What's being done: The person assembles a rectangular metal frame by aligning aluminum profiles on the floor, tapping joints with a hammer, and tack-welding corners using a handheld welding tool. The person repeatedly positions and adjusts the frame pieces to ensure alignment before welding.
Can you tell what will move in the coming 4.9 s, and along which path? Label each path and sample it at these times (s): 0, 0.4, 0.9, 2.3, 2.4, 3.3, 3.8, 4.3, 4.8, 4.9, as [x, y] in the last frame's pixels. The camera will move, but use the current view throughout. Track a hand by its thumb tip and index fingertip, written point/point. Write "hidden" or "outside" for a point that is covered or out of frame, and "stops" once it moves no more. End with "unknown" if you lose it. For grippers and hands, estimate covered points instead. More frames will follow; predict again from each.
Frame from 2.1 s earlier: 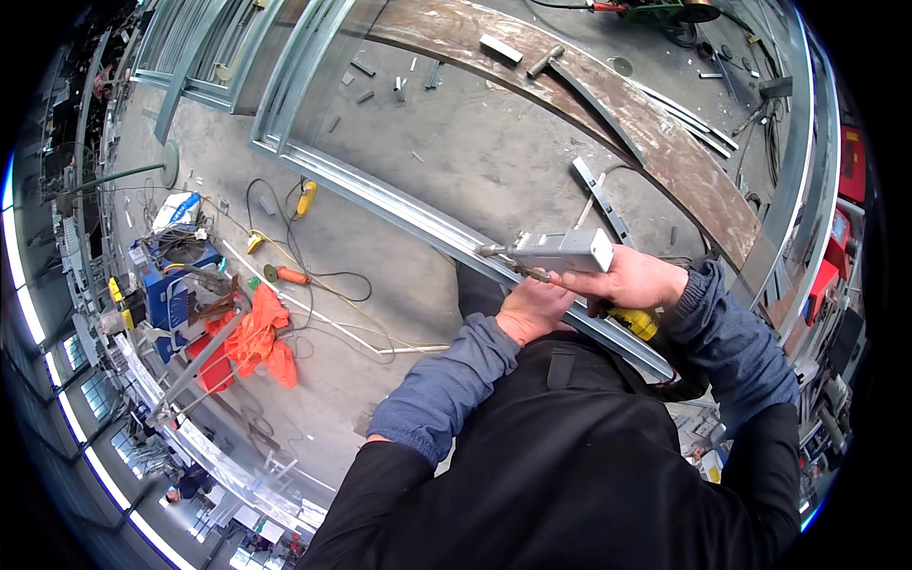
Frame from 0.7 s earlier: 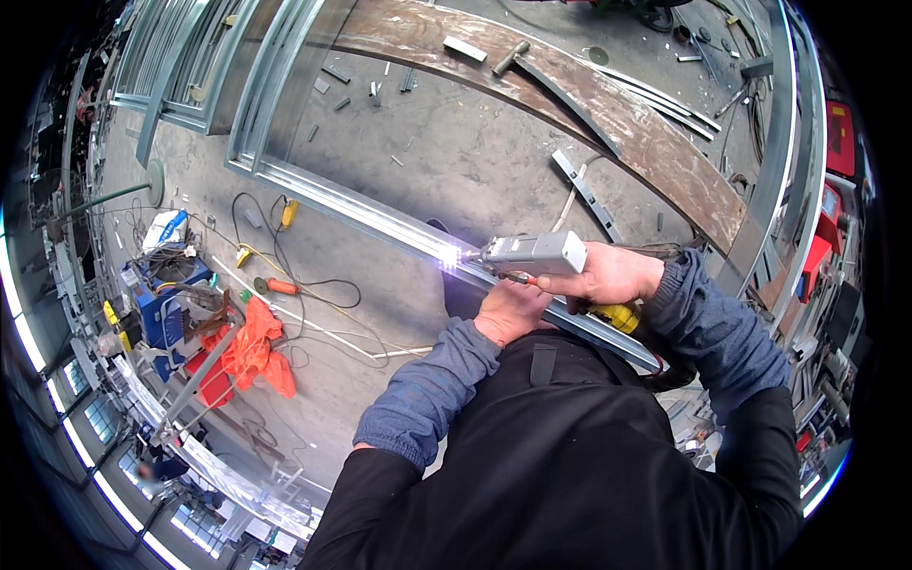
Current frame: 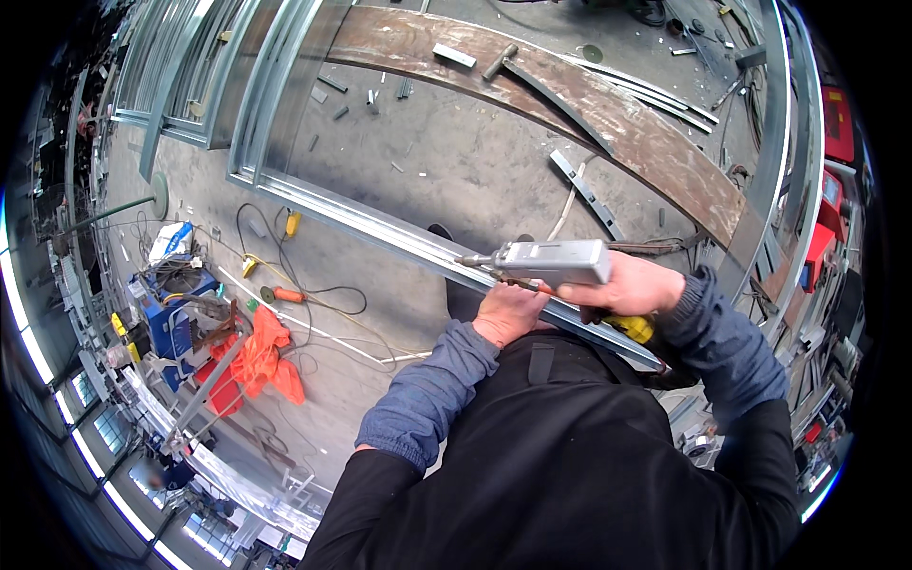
silver handheld welding gun with yellow grip: [561, 265] [706, 314] [706, 406] [788, 413] [786, 413] [776, 387] [775, 382] stops
left hand: [547, 325]/[542, 293] [547, 323]/[540, 293] [533, 315]/[540, 284] [610, 355]/[622, 323] [610, 355]/[622, 323] [602, 353]/[617, 322] stops
right hand: [561, 296]/[546, 274] [651, 311]/[643, 300] [653, 380]/[649, 371] [730, 407]/[723, 391] [729, 408]/[723, 389] [722, 396]/[711, 376] stops

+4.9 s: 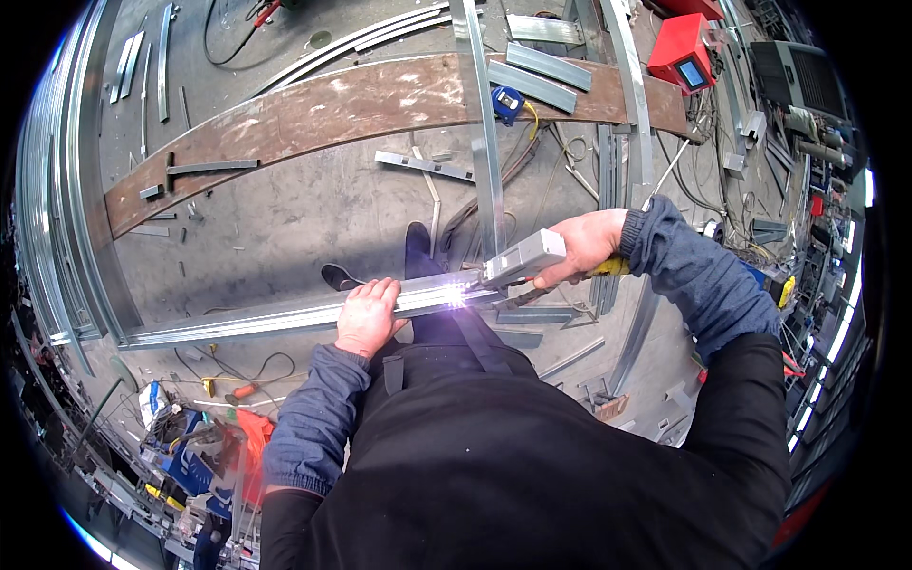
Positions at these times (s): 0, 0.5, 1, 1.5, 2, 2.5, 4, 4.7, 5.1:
silver handheld welding gun with yellow grip: [527, 261] [532, 262] [662, 106] outside [527, 6] [517, 12] [509, 27] stops
left hand: [402, 321]/[396, 283] [402, 322]/[395, 284] [404, 320]/[396, 283] [408, 317]/[397, 288] [412, 314]/[401, 285] [411, 312]/[401, 288] [267, 401]/[263, 395] [132, 373]/[125, 366] [83, 323]/[70, 318]
right hand: [539, 291]/[526, 275] [543, 292]/[535, 279] [636, 130]/[620, 137] outside/[529, 13] [515, 14]/[519, 27] [525, 49]/[543, 33] [378, 294]/[370, 244] [190, 263]/[182, 233] [193, 291]/[195, 268]

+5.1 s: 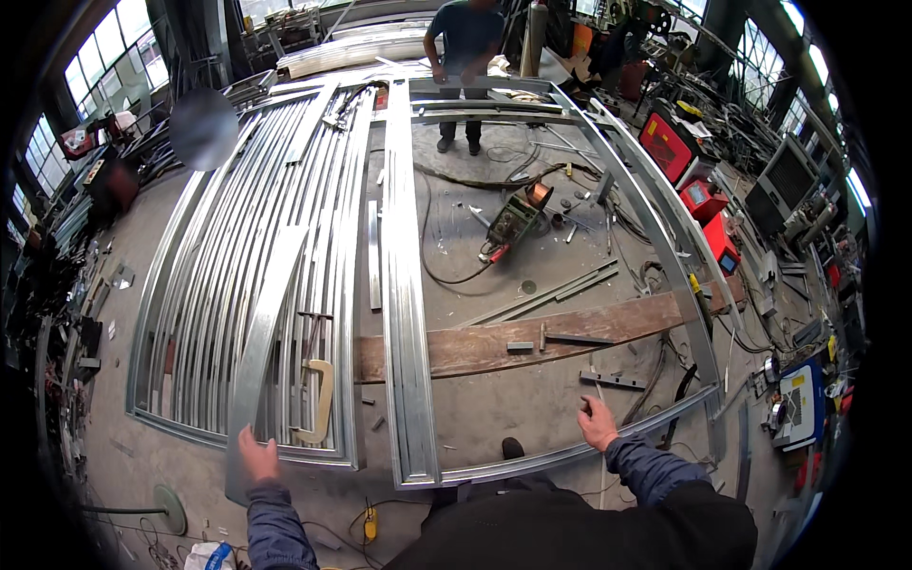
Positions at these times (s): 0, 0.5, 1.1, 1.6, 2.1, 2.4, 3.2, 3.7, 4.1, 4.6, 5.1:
flat metal bar marked 1010: [259, 353] [267, 317] [272, 309] [258, 358] [384, 397] [520, 384] [597, 425] [711, 368] [760, 293] [542, 332] [547, 426]
left hand: [270, 442]/[247, 424] [272, 419]/[236, 394] [257, 416]/[248, 397] [293, 492]/[279, 466] [382, 564]/[353, 526] [418, 553]/[421, 513] [468, 511]/[483, 474] [614, 444]/[653, 390] [668, 420]/[677, 356] [594, 425]/[624, 405] [577, 430]/[575, 428]
right hand: [580, 414]/[582, 397] [561, 474]/[570, 464] [559, 494]/[564, 485] [515, 455]/[513, 444] [488, 499]/[478, 495] [555, 444]/[528, 424] [574, 425]/[568, 432] [763, 380]/[743, 316] [772, 342]/[769, 265] [659, 429]/[633, 384] [666, 433]/[631, 419]

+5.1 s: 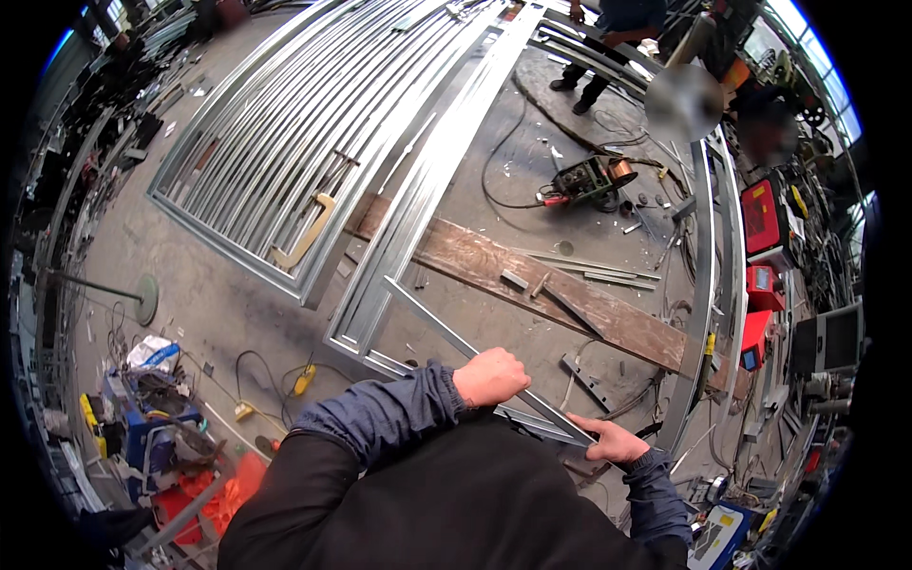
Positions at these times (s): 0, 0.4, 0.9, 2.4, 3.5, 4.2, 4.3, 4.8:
flat metal bar marked 1010: [487, 363] [500, 376] [519, 403] [576, 404] [559, 415] [539, 417] [539, 417] [534, 407]
left hand: [511, 387]/[511, 384] [507, 391]/[510, 381] [483, 400]/[493, 385] [495, 358]/[472, 360] [477, 411]/[492, 372] [475, 407]/[480, 388] [473, 405]/[477, 386] [478, 397]/[474, 382]
right hand: [589, 456]/[568, 416] [595, 428]/[569, 398] [567, 430]/[542, 401] [540, 375]/[544, 388] [519, 385]/[526, 395] [517, 400]/[519, 409] [515, 400]/[518, 407] [516, 398]/[513, 398]

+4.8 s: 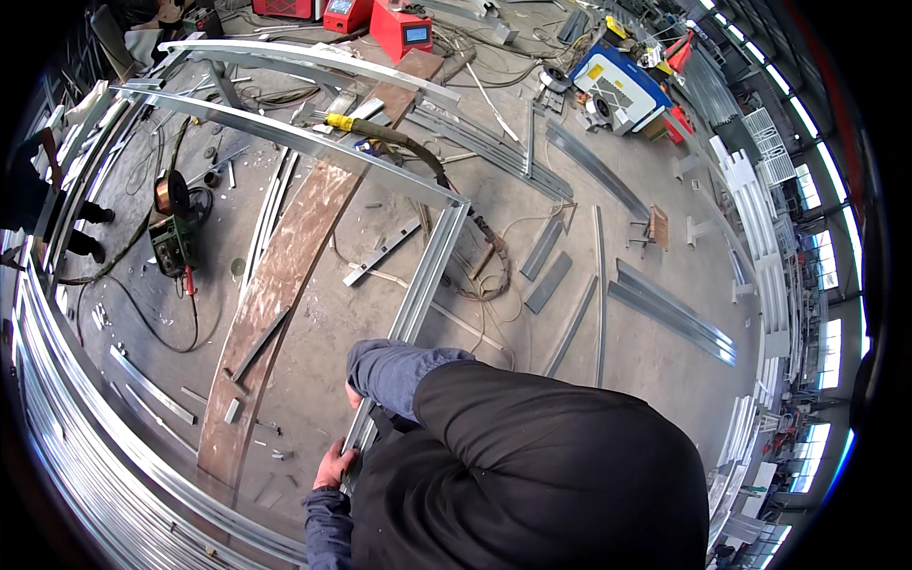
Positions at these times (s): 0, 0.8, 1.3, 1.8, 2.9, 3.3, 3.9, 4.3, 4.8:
flat metal bar marked 1010: [376, 378] [378, 401] stops
right hand: [360, 407]/[364, 400] [364, 410]/[370, 395] [364, 404]/[377, 385] [368, 398]/[379, 379] [366, 398]/[376, 384] [366, 392]/[377, 379] [365, 397]/[376, 381] stops

